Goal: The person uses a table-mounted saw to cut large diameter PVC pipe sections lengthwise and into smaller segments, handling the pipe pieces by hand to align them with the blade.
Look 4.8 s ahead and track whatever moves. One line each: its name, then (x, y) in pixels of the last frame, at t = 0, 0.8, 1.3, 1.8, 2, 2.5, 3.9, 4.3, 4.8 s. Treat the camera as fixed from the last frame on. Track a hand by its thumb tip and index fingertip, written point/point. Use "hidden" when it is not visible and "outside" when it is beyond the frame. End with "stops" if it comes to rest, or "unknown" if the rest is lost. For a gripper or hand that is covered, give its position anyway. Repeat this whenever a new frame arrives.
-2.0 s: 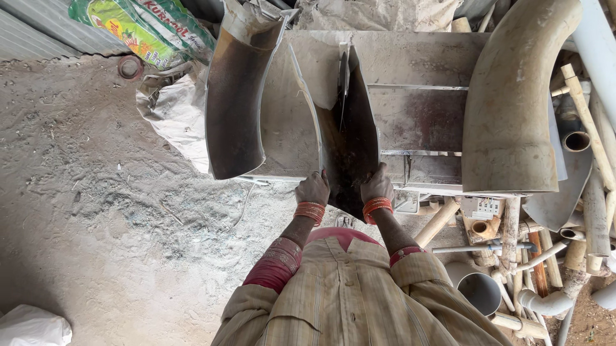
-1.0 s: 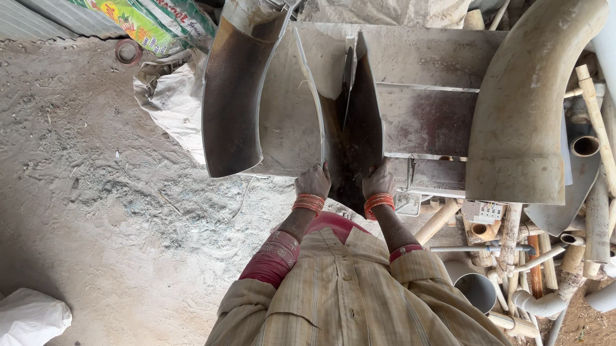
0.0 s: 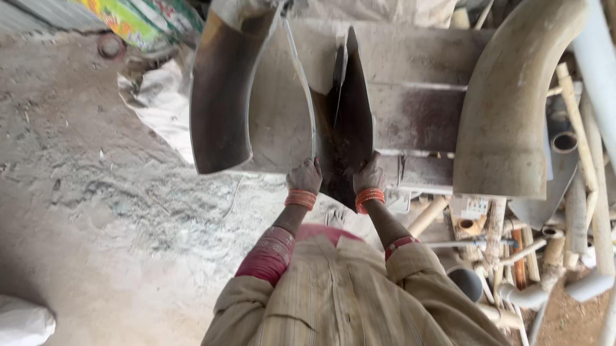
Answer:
dark jagged PVC pipe section: (344, 127) (343, 126) (344, 125) (343, 127) (338, 160) (270, 279) (333, 186) stops
left hand: (317, 158)/(311, 170) (319, 156)/(312, 168) (319, 155)/(311, 167) (319, 155)/(312, 165) (314, 188)/(306, 197) (260, 243)/(252, 241) (313, 247)/(312, 246) (323, 239)/(322, 243) (319, 235)/(320, 239)
right hand: (362, 165)/(372, 159) (365, 158)/(376, 151) (364, 158)/(375, 152) (364, 159)/(373, 155) (358, 193)/(369, 185) (322, 262)/(325, 227) (362, 237)/(364, 231) (373, 233)/(373, 230) (378, 240)/(375, 238)

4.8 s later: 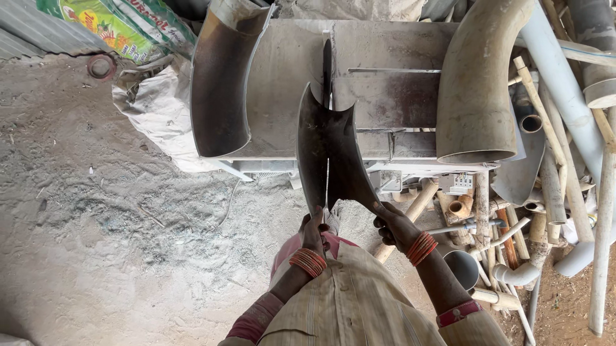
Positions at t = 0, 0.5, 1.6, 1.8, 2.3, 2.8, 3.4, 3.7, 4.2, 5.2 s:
dark jagged PVC pipe section: (330, 154) (333, 147) (332, 133) (331, 130) (330, 123) (329, 118) (328, 113) (328, 111) (328, 105) (329, 95)
left hand: (319, 206)/(320, 213) (320, 204)/(320, 209) (323, 205)/(320, 205) (323, 203)/(320, 203) (322, 199)/(319, 200) (320, 199)/(317, 199) (318, 195)/(314, 196) (317, 193)/(314, 196) (317, 190)/(314, 191) (320, 183)/(317, 184)
right hand: (375, 203)/(372, 207) (378, 195)/(374, 205) (376, 185)/(371, 195) (375, 184)/(370, 194) (373, 180)/(368, 189) (371, 178)/(366, 186) (368, 174)/(364, 179) (367, 172)/(362, 176) (366, 168)/(361, 173) (369, 159)/(369, 174)

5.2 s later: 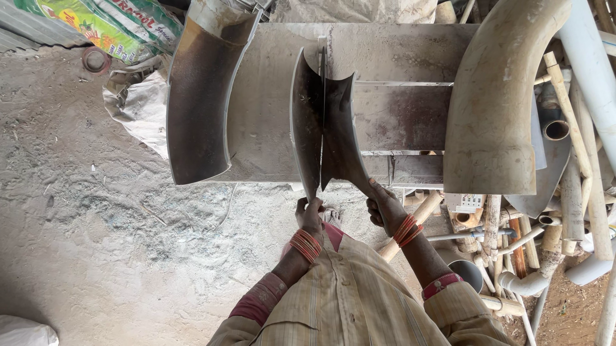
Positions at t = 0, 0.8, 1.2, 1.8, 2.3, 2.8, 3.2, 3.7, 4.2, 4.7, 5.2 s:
dark jagged PVC pipe section: (325, 128) (317, 109) (382, 150) (293, 224) (99, 149) stops
narrow dark PVC strip: hidden hidden (303, 148) (298, 230) (89, 176) stops
curved PVC half-pipe with socket end: (201, 96) (201, 96) (201, 96) (201, 96) (201, 96) (201, 96) (201, 112) (203, 165) (295, 278) (305, 273) (322, 272)
left hand: (319, 200)/(316, 200) (314, 169)/(314, 173) (292, 223)/(309, 223) (262, 302)/(283, 310) (73, 301)/(92, 282) (139, 250)/(145, 241) (186, 137)/(179, 137) (232, 214)/(225, 207) (273, 318)/(267, 299) (300, 320)/(283, 292) (322, 309)/(310, 278)
right hand: (372, 180)/(371, 194) (357, 161)/(353, 160) (385, 229)/(382, 228) (295, 310)/(294, 305) (128, 266)/(142, 231) (339, 275)/(344, 269) (342, 284)/(343, 270) (324, 256)/(324, 242) (319, 298)/(324, 273) (348, 298)/(341, 268) (373, 311)/(366, 275)

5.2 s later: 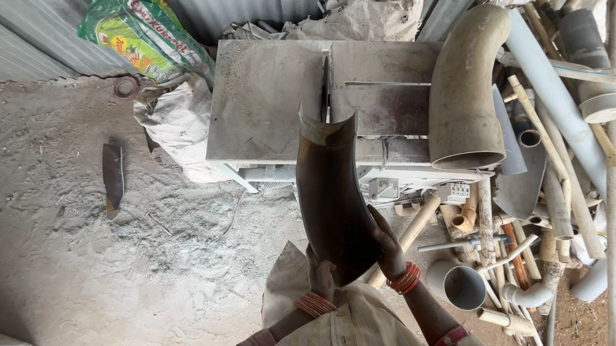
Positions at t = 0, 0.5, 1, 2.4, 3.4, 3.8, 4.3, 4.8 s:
curved PVC half-pipe with socket end: (331, 195) (328, 189) (331, 179) (329, 167) stops
left hand: (330, 266)/(318, 240) (319, 266)/(307, 240) (313, 262)/(304, 238) (314, 248)/(300, 220) (312, 237)/(302, 212) (317, 240)/(307, 217) (314, 241)/(305, 221) (306, 207)/(301, 209)
right hand: (376, 232)/(369, 208) (363, 222)/(362, 210) (363, 215)/(360, 201) (361, 216)/(356, 205) (358, 208)/(355, 199) (361, 209)/(357, 201) (344, 229)/(351, 205) (347, 213)/(355, 208)

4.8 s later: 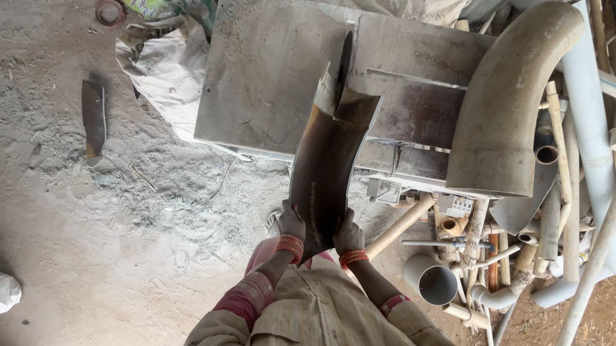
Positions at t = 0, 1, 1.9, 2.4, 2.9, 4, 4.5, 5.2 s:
curved PVC half-pipe with socket end: (324, 163) (325, 159) (325, 159) (325, 154) (327, 151) (328, 146) (329, 142) (329, 140)
left hand: (296, 203)/(290, 204) (295, 199)/(288, 201) (295, 196)/(289, 197) (296, 193)/(291, 195) (297, 191)/(292, 192) (300, 187)/(294, 188) (301, 184)/(295, 186) (301, 181)/(295, 182)
right hand: (338, 217)/(348, 211) (339, 209)/(347, 210) (342, 207)/(348, 204) (341, 197)/(349, 200) (343, 194)/(350, 197) (344, 188)/(352, 192) (345, 185)/(353, 188) (346, 183)/(355, 184)

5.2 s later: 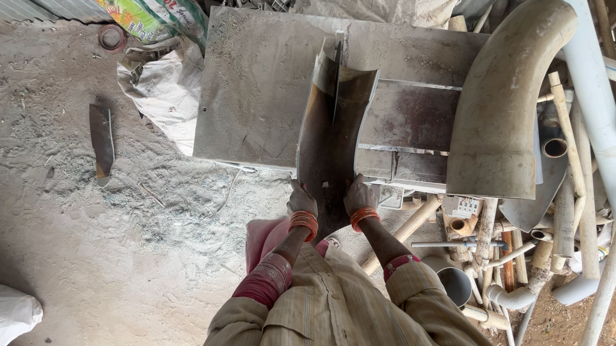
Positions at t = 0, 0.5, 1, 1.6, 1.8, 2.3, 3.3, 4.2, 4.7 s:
curved PVC half-pipe with socket end: (330, 141) (329, 136) (331, 133) (330, 130) (331, 129) (331, 127) (331, 121) (329, 127) (332, 111)
left hand: (304, 184)/(298, 185) (303, 180)/(298, 181) (305, 176)/(298, 178) (304, 170)/(297, 173) (304, 169)/(297, 169) (302, 165)/(297, 166) (302, 160)/(296, 159) (302, 164)/(297, 164) (303, 153)/(297, 153)
right hand: (350, 184)/(359, 184) (348, 177)/(358, 181) (349, 173)/(358, 178) (348, 167)/(356, 172) (348, 166)/(357, 171) (349, 167)/(357, 167) (348, 161)/(357, 162) (346, 159)/(355, 163) (348, 150)/(356, 155)

